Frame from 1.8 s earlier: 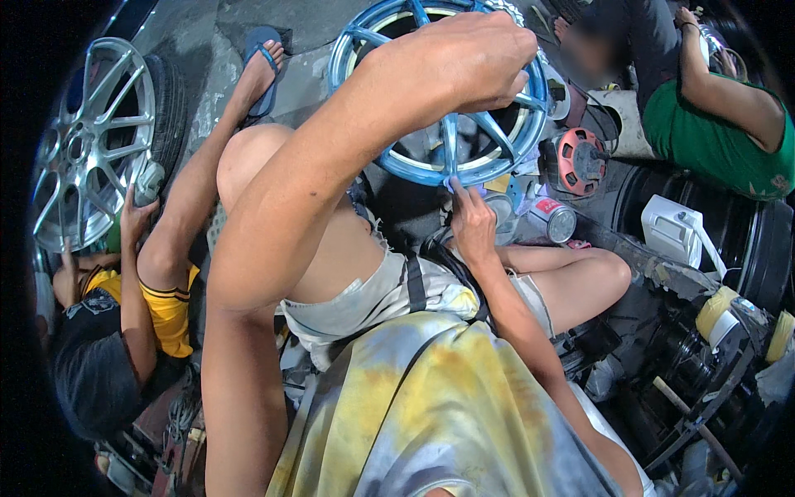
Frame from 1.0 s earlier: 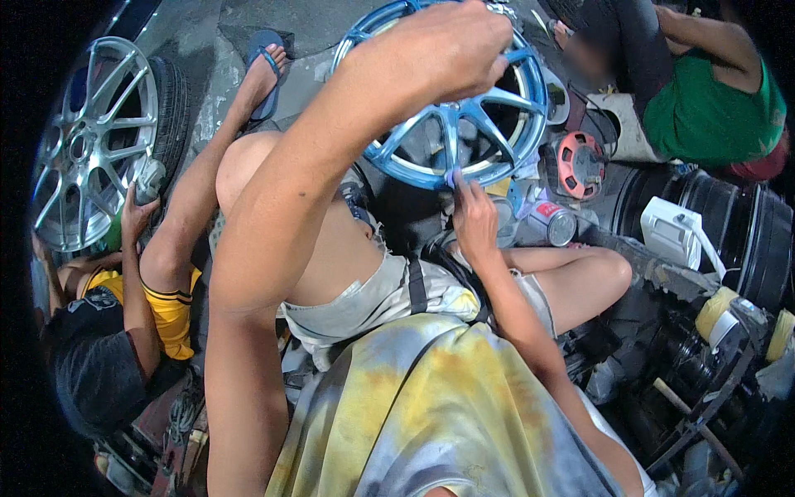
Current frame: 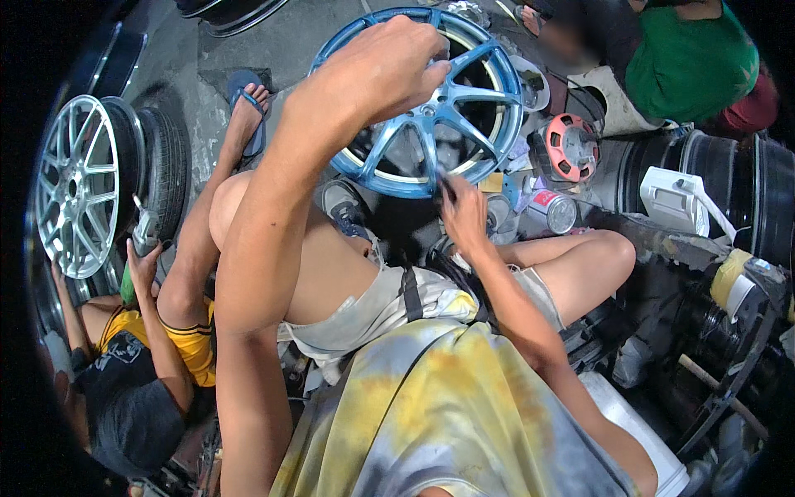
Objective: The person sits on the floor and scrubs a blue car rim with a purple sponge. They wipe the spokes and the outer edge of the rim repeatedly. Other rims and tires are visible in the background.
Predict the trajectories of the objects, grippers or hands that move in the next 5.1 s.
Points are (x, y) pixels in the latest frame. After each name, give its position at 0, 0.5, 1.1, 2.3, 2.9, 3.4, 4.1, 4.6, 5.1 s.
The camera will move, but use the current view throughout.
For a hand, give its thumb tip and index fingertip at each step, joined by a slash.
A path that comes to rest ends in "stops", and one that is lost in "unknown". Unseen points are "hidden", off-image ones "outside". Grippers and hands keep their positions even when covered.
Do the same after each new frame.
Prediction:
small purple sponge: (442, 178) (443, 137) (440, 155) (426, 134) (449, 185) (433, 184) (443, 130) (422, 125) (388, 159)
left hand: (443, 67)/(437, 57) (443, 63)/(423, 69) (401, 42)/(386, 45) (373, 41)/(369, 36) (370, 46)/(360, 49) (386, 54)/(372, 60) (387, 53)/(382, 49) (372, 49)/(356, 58) (341, 48)/(327, 60)
right hand: (444, 183)/(443, 181) (448, 144)/(446, 134) (449, 167)/(442, 159) (433, 152)/(433, 148) (464, 187)/(454, 180) (438, 193)/(439, 185) (440, 128)/(442, 130) (423, 131)/(421, 126) (405, 170)/(390, 159)

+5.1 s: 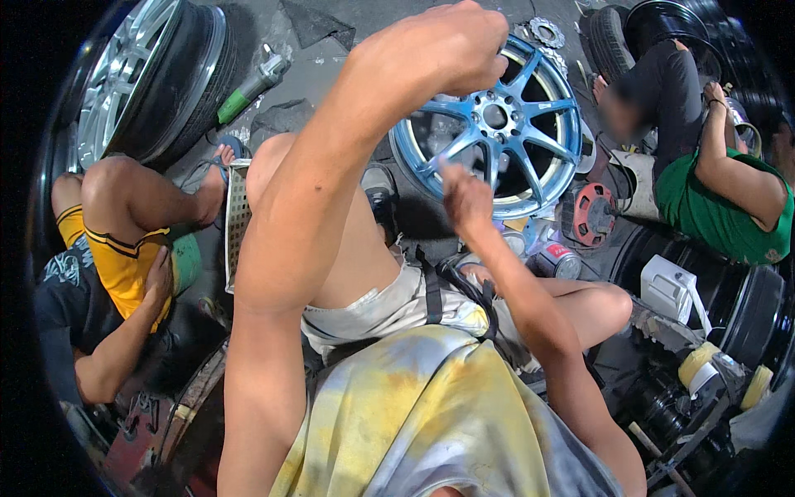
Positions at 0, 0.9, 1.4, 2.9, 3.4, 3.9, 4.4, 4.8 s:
small purple sponge: (440, 163) (478, 130) (443, 160) (478, 124) (468, 127) (492, 128) (517, 158) (535, 181)
left hand: (498, 52)/(471, 53) (473, 68)/(472, 48) (473, 73)/(458, 65) (420, 112)/(421, 109) (421, 119)/(421, 113) (453, 107)/(455, 100) (464, 101)/(464, 95) (466, 102)/(463, 96)
right hand: (452, 178)/(442, 163) (477, 136)/(479, 140) (455, 176)/(446, 156) (480, 134)/(479, 134) (476, 140)/(475, 138) (499, 137)/(500, 134) (480, 133)/(477, 130) (472, 135)/(469, 130)

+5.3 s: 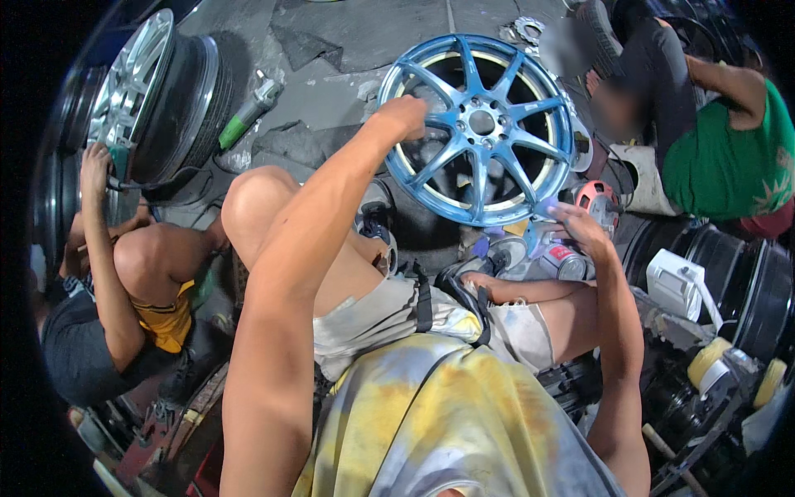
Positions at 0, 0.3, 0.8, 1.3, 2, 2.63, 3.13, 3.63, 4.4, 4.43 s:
blue car rim: (479, 124) (464, 121) (469, 120) stops
small purple sponge: (548, 207) (527, 180) (547, 157) (519, 177) (479, 156) (480, 203) (474, 175) (468, 199) (474, 217) (470, 215)
left hand: (411, 127)/(412, 122) (392, 139)/(387, 134) (461, 187)/(448, 142) (468, 184)/(452, 141) (475, 308)/(474, 276) (473, 295)/(474, 254) (476, 318)/(485, 272) (476, 306)/(483, 262) (475, 307)/(477, 263) (473, 311)/(476, 267)
right hand: (552, 209)/(546, 208) (533, 178)/(522, 179) (548, 163)/(547, 158) (518, 184)/(516, 182) (472, 170)/(474, 164) (475, 221)/(476, 207) (474, 187)/(472, 178) (471, 203)/(469, 196) (475, 212)/(474, 220) (474, 210)/(474, 218)

